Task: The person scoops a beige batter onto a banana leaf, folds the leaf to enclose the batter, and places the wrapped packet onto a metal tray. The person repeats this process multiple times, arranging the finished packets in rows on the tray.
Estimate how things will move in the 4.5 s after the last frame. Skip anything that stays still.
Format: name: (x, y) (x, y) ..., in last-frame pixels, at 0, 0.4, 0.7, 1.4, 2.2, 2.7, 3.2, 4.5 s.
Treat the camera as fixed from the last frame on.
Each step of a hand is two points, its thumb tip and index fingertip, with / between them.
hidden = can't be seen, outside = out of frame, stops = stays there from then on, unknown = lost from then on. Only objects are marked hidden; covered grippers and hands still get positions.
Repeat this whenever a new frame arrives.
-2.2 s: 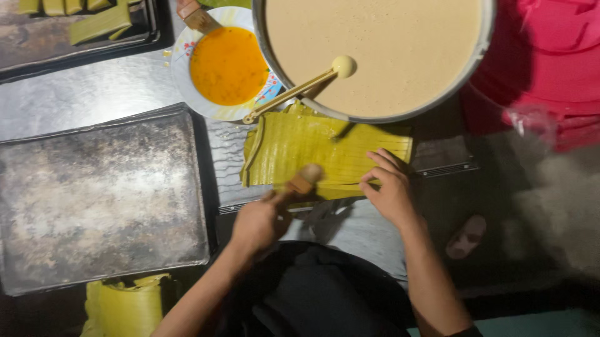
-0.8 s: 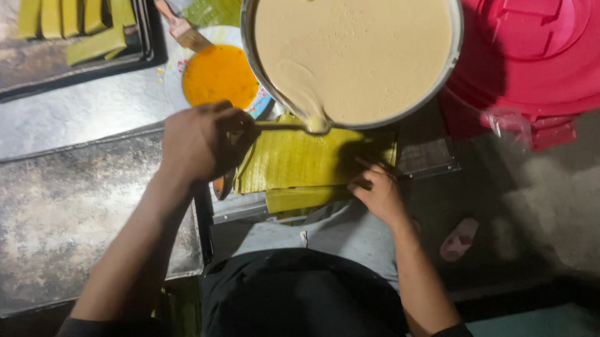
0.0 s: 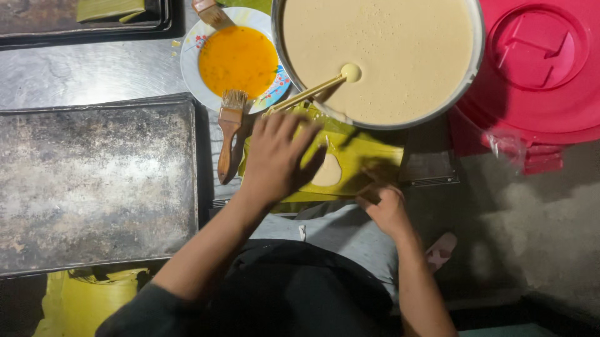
banana leaf wrapper: (323, 164) (322, 169) (320, 160) (323, 168) (329, 171) (327, 170) (337, 165) (206, 153)
left hand: (320, 151)/(316, 129) (260, 181)/(269, 167) (262, 154)/(267, 136) (281, 174)/(284, 163) (321, 182)/(303, 163) (300, 160)/(296, 149) (321, 188)/(331, 162) (204, 165)/(189, 148)
right hand: (359, 200)/(361, 194) (367, 184)/(372, 180) (365, 169)/(365, 151) (369, 187)/(363, 172) (354, 183)/(352, 176) (351, 185)/(347, 175) (352, 184)/(351, 178) (354, 197)/(356, 170)

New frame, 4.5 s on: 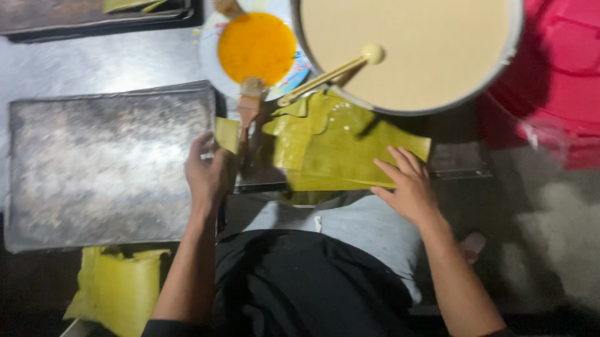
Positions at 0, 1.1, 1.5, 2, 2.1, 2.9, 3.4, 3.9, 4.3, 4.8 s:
wooden-handled pastry brush: (247, 114) (247, 114) (247, 114) (247, 114) (247, 114) (248, 114) (332, 173) (337, 180) (249, 113) (248, 118)
banana leaf wrapper: (225, 140) (202, 149) (206, 148) (205, 147) (204, 149) (201, 159) stops
banana leaf wrapper: (361, 150) (361, 150) (361, 150) (361, 150) (361, 150) (360, 147) (355, 145) (348, 145) (353, 146) (349, 142)
left hand: (223, 153)/(209, 135) (213, 151)/(200, 122) (226, 154)/(202, 124) (233, 159)/(200, 124) (234, 159)/(201, 123) (256, 138)/(247, 108) (328, 195)/(324, 165) (328, 200)/(331, 175) (252, 129)/(247, 118) (325, 84)/(333, 72)
right hand: (374, 189)/(377, 160) (383, 186)/(383, 176) (381, 183)/(381, 173) (379, 184)/(381, 174) (379, 183)/(379, 173) (383, 183)/(385, 178) (375, 178)/(379, 173) (376, 175)/(382, 173) (375, 176)/(379, 176) (378, 175)/(385, 174)

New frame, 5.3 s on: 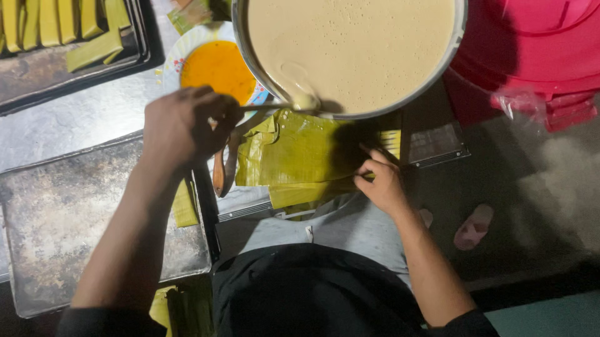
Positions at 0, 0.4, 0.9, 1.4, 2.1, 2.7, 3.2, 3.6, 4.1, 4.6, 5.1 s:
pale yellow plastic scoop: (266, 107) (289, 171) (300, 98) stops
banana leaf wrapper: (319, 152) (321, 158) (315, 165) (320, 153) (322, 162) (325, 163) (328, 170) (317, 156) (170, 192) (142, 192) (155, 185)
left hand: (236, 114)/(231, 116) (269, 182)/(263, 180) (292, 209)/(290, 181) (271, 151)/(273, 138) (356, 201)/(346, 156) (316, 169)/(297, 146) (295, 140)/(291, 131) (299, 169)/(296, 148) (161, 221)/(155, 212) (163, 203)/(146, 189) (169, 192)/(160, 171)
right hand: (356, 178)/(361, 175) (356, 180)/(359, 175) (362, 196)/(361, 189) (364, 157)/(360, 132) (371, 174)/(366, 155) (357, 172)/(350, 161) (351, 172)/(346, 158) (351, 152)/(345, 143) (180, 162)/(178, 152) (158, 182)/(151, 172) (342, 163)/(347, 146)

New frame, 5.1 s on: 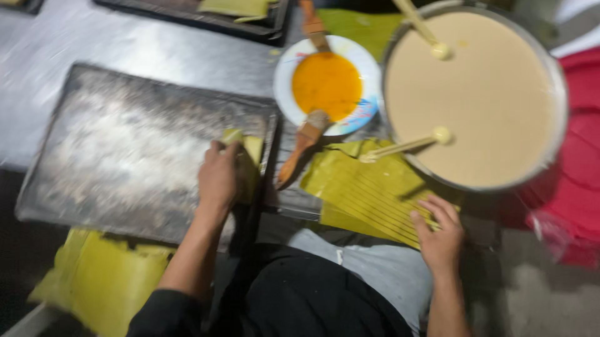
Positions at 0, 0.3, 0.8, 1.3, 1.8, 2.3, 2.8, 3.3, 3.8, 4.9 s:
wooden-handled pastry brush: (302, 146) (305, 137) (310, 141) (355, 191) (306, 172) (306, 164) (306, 157) stops
pale yellow plastic scoop: (408, 146) (408, 146) (408, 146) (408, 146) (408, 146) (408, 146) (381, 88) (359, 205) (414, 149) (399, 146)
banana leaf wrapper: (231, 154) (230, 169) stops
banana leaf wrapper: (375, 192) (375, 192) (396, 205) (400, 206) (398, 206) (396, 200) (394, 201) (392, 204) (387, 209) (391, 200)
left hand: (238, 166)/(241, 144) (309, 162)/(306, 135) (325, 152)/(317, 142) (366, 205)/(360, 194) (319, 192)/(319, 179) (370, 145)/(365, 131) (396, 95)/(380, 96) (348, 213)/(351, 202) (423, 174)/(432, 156) (354, 183)/(370, 171)
right hand: (412, 214)/(421, 202) (392, 245)/(400, 218) (405, 246)/(414, 237) (408, 240)/(417, 243) (405, 242)/(416, 244) (406, 243)/(413, 239) (410, 244)/(415, 241) (402, 244)/(410, 244) (406, 247)/(409, 242) (421, 223)/(424, 217)

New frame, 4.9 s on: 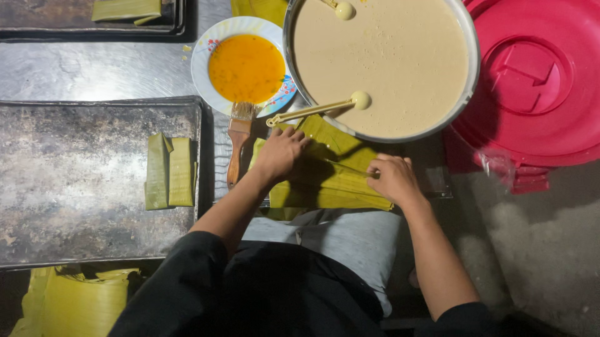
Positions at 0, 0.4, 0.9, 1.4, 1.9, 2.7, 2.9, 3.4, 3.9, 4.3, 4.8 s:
banana leaf wrapper: (330, 164) (330, 178) (325, 175) (329, 175) (336, 175) (334, 178) (324, 175) (329, 177) (337, 180) (340, 181) (334, 183)
left hand: (293, 156)/(307, 140) (291, 186)/(295, 177) (363, 207)/(367, 171) (338, 203)/(323, 164) (352, 194)/(348, 150) (325, 172)/(327, 165) (306, 166)/(306, 160) (301, 169)/(299, 152) (320, 190)/(319, 167) (332, 203)/(342, 168) (330, 194)/(326, 181)
right hand: (369, 179)/(371, 172) (375, 193)/(367, 182) (375, 197)/(391, 175) (356, 191)/(354, 179) (365, 192)/(367, 179) (353, 192)/(352, 179) (353, 192)/(351, 179) (352, 194)/(350, 182) (352, 195)/(354, 195) (352, 195)/(351, 186) (355, 184)/(353, 169)

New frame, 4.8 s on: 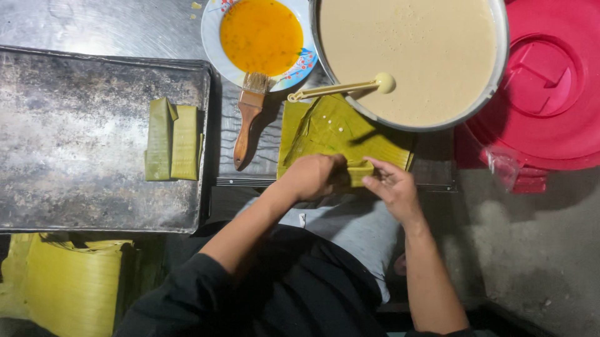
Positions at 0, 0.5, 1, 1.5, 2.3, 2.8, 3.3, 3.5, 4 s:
banana leaf wrapper: (349, 173) (324, 177) (295, 171) (151, 133) (141, 141) stops
banana leaf piece: (349, 139) (349, 139) (349, 139) (349, 139) (349, 139) (343, 157) (345, 157) (347, 152) (339, 151)
left hand: (342, 184)/(338, 170) (316, 187)/(305, 185) (273, 174)/(271, 161) (144, 131)/(130, 121) (269, 147)/(263, 134) (288, 159)/(287, 145) (287, 156)/(285, 143) (288, 156)/(287, 144) (278, 161)/(275, 150)
right hand: (368, 176)/(366, 160) (341, 166)/(335, 160) (322, 163)/(315, 163) (382, 177)/(381, 171) (369, 196)/(371, 184) (377, 203)/(374, 203) (333, 211)/(334, 207) (319, 213)/(323, 204) (340, 197)/(342, 185)

